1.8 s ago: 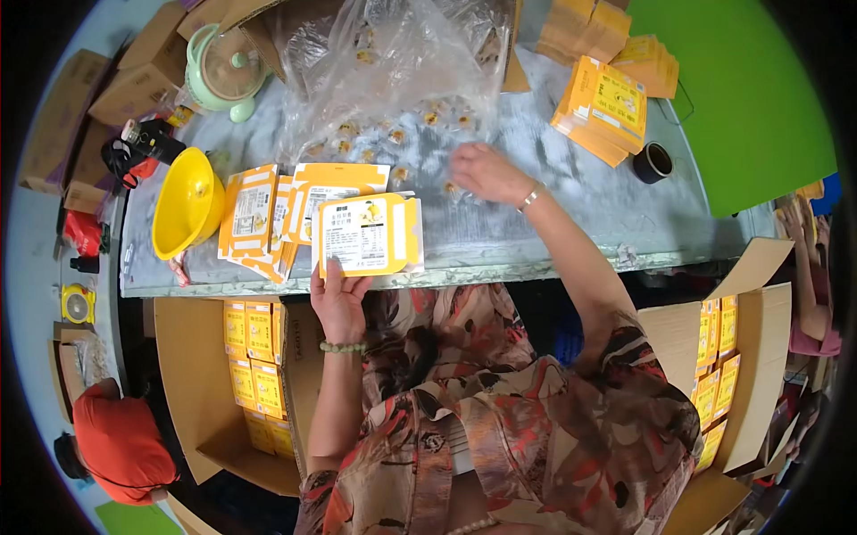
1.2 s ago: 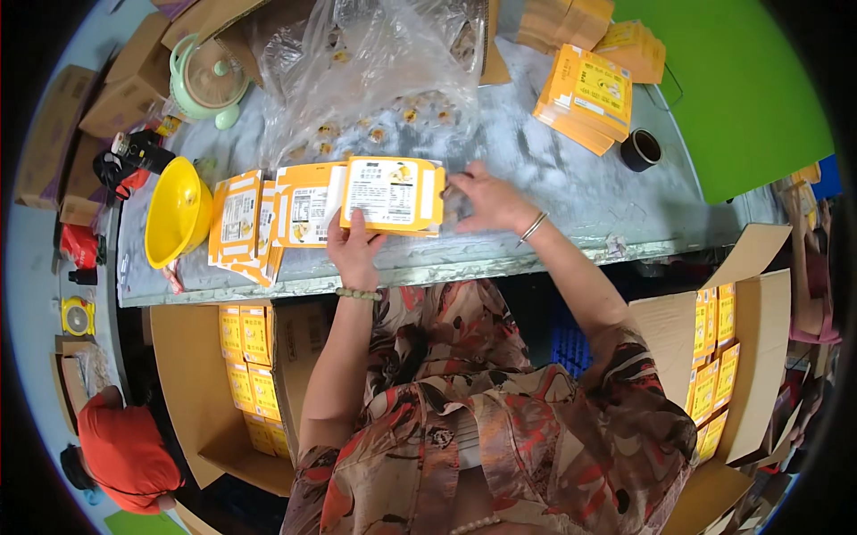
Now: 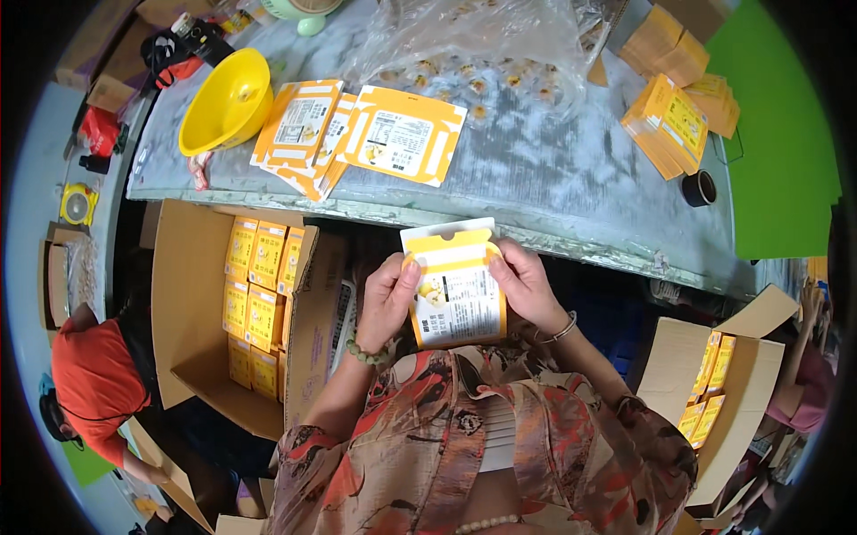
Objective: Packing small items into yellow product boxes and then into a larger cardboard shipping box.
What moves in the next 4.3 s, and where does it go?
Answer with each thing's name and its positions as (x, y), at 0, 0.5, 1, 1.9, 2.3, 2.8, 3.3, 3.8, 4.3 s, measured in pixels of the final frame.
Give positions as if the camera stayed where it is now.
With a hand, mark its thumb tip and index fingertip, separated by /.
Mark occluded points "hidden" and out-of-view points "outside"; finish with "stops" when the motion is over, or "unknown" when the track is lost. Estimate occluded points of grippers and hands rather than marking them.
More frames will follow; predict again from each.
yellow product box: (454, 289) (463, 299) (385, 300) (287, 387) (285, 385) (285, 385) hidden hidden hidden
yellow product box: (402, 135) (402, 135) (402, 135) (402, 135) (402, 135) (401, 150) (435, 297) (446, 304) (455, 253)
left hand: (413, 269)/(426, 261) (444, 303)/(443, 285) (370, 227)/(414, 224) (313, 350)/(313, 354) (256, 270)/(247, 267) (365, 171)/(346, 168) (420, 263)/(420, 250) (445, 284)/(440, 249) (444, 269)/(433, 229)
right hand: (490, 263)/(480, 252) (484, 301)/(484, 282) (455, 357)/(427, 263) (460, 198)/(447, 175) (475, 137)/(484, 125) (451, 130)/(465, 121) (463, 238)/(469, 233) (495, 297)/(504, 283) (532, 194)/(551, 161)

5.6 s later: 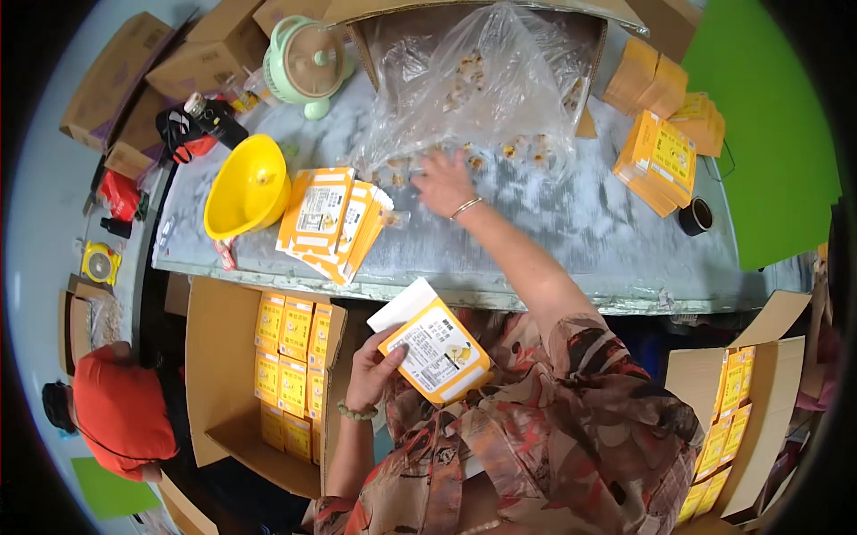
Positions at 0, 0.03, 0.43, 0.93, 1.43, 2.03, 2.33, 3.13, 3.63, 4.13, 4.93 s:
yellow product box: (433, 349) (429, 349) (410, 309) (388, 313) (380, 295) (414, 240) (437, 229) (453, 223) (389, 262) (395, 254) (398, 253)
left hand: (403, 353)/(401, 330) (399, 352)/(398, 329) (370, 319)/(370, 303) (347, 327)/(348, 312) (347, 312)/(349, 300) (380, 257)/(378, 252) (402, 243)/(400, 239) (421, 241)/(419, 236) (356, 297)/(368, 282) (360, 284)/(368, 273) (364, 279)/(368, 271)
right hand: (427, 199)/(422, 183) (431, 194)/(427, 180) (488, 220)/(481, 205) (502, 195)/(496, 183) (491, 205)/(478, 191) (518, 247)/(497, 185) (511, 258)/(497, 206) (496, 228)/(488, 223) (440, 162)/(451, 144) (503, 216)/(499, 192) (533, 215)/(530, 188)

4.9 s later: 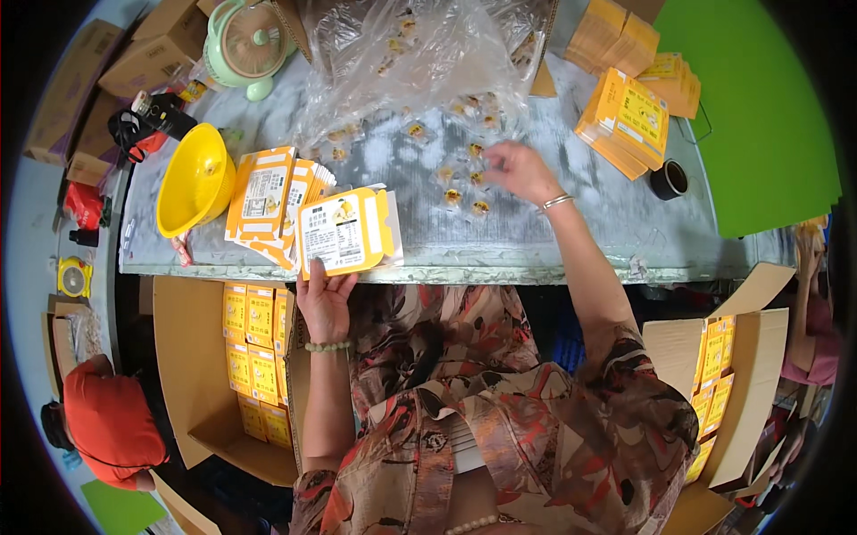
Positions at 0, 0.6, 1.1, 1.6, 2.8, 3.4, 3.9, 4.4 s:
yellow product box: (344, 233) (395, 182) (420, 205) (405, 341) (303, 392) (247, 418) (255, 419) (245, 413)
left hand: (313, 262)/(318, 253) (361, 199)/(362, 195) (357, 262)/(352, 247) (385, 332)/(357, 296) (292, 323)/(317, 299) (259, 429)/(260, 424) (258, 430)/(261, 423) (276, 246)/(250, 231)
right hand: (490, 182)/(486, 153) (450, 214)/(440, 169) (450, 178)/(458, 185) (449, 303)/(442, 265) (389, 399)/(335, 393) (415, 277)/(398, 256) (405, 262)/(401, 249) (295, 160)/(297, 152)

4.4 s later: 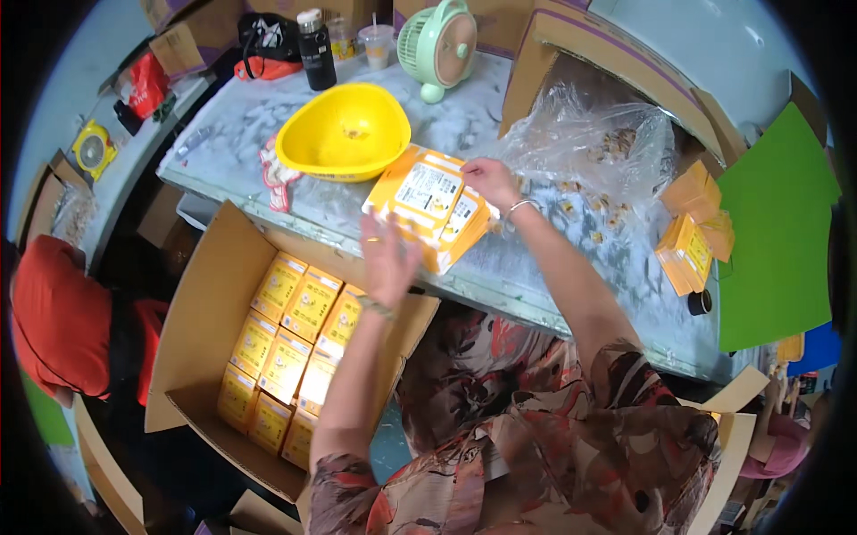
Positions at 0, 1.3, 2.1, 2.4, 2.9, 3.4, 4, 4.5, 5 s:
yellow product box: (420, 190) (421, 207) (544, 388) (559, 354) (547, 367) (537, 373) (495, 305) (475, 279) (474, 295)
left hand: (411, 244)/(389, 217) (422, 240)/(399, 215) (545, 389)/(541, 356) (550, 335)/(532, 303) (521, 329)/(519, 333) (526, 368)/(527, 352) (475, 298)/(464, 283) (450, 276)/(449, 267) (446, 294)/(444, 281)
right hand: (462, 178)/(463, 172) (446, 189)/(448, 173) (573, 358)/(562, 357) (579, 328)/(588, 293) (579, 341)/(565, 332) (560, 356)/(555, 345) (539, 235)/(548, 215) (607, 268)/(610, 251) (565, 220)/(561, 208)

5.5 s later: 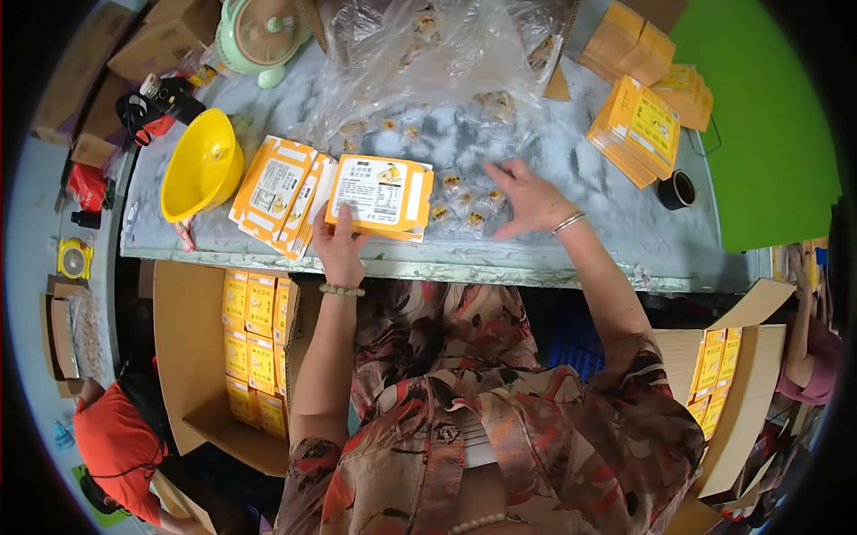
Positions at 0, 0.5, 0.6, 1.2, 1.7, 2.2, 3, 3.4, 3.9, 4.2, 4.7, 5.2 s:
yellow product box: (379, 195) (395, 188) (376, 188) (348, 235) (347, 226) (363, 231) (418, 238) (428, 229) (456, 218) (411, 209) (427, 282) (405, 352)
handful of wrapped candies: hidden hidden hidden hidden (475, 183) (494, 190) (509, 221) (518, 239) (503, 230) hidden hidden hidden
left hand: (342, 207)/(337, 200) (360, 217)/(371, 207) (347, 227)/(364, 213) (323, 274)/(322, 260) (313, 259)/(316, 246) (321, 262)/(326, 250) (367, 258)/(366, 245) (383, 245)/(377, 231) (407, 238)/(404, 225) (376, 244)/(379, 223) (361, 297)/(332, 254) (389, 338)/(384, 310)
right hand: (494, 229)/(486, 166) (427, 210)/(420, 170) (412, 193)/(405, 148) (352, 139)/(349, 122) (489, 190)/(484, 176) (504, 198)/(504, 171) (513, 215)/(504, 191) (544, 269)/(545, 204) (487, 252)/(492, 201) (451, 213)/(440, 184) (468, 230)/(440, 176) (454, 316)/(446, 286)

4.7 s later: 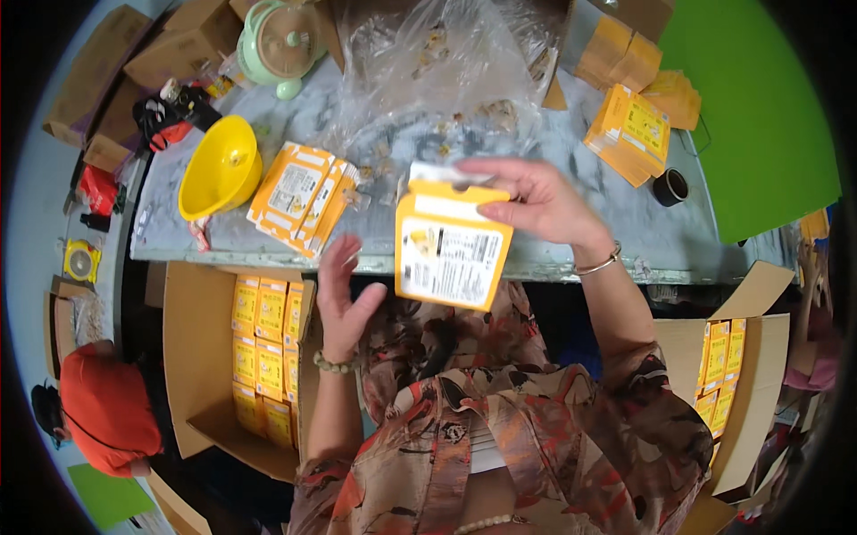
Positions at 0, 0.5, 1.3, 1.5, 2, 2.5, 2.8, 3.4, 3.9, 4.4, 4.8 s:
yellow product box: (453, 243) (432, 323) (425, 290) (356, 335) (235, 390) (280, 413) (278, 427) stops
left hand: (381, 282)/(355, 242) (406, 325)/(401, 299) (372, 310)/(376, 291) (344, 291)/(377, 276) (247, 403)/(244, 409) (292, 424)/(296, 423) (279, 395)/(276, 397) (265, 368)/(256, 370) (315, 221)/(294, 200) (324, 226)/(307, 208) (307, 225)/(279, 205)
right hand: (484, 214)/(459, 166) (469, 303)/(461, 275) (464, 316)/(464, 249) (429, 364)/(395, 311) (408, 240)/(391, 206) (461, 248)/(453, 220) (461, 245)/(453, 222) (455, 244)/(454, 229) (336, 157)/(335, 149) (313, 170)/(314, 147) (312, 149)/(313, 137)

